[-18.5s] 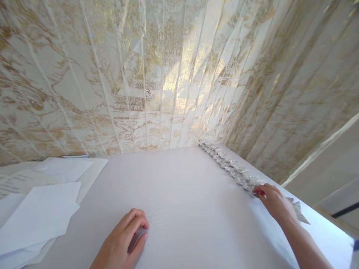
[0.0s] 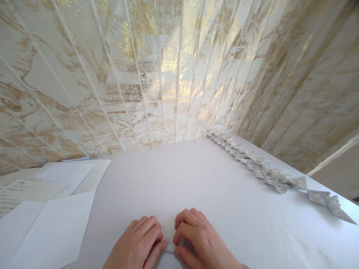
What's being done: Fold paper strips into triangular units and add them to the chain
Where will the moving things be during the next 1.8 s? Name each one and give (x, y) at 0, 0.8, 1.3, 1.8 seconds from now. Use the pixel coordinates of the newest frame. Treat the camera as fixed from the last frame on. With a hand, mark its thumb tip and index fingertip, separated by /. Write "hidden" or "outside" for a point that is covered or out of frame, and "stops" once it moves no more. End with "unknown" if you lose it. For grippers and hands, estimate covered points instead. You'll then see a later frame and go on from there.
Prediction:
left hand: (163, 237)/(160, 247) (166, 233)/(164, 241) (164, 232)/(163, 240) (166, 234)/(164, 238)
right hand: (183, 250)/(175, 246) (192, 253)/(180, 266) (181, 259)/(182, 260) (174, 261)/(174, 257)

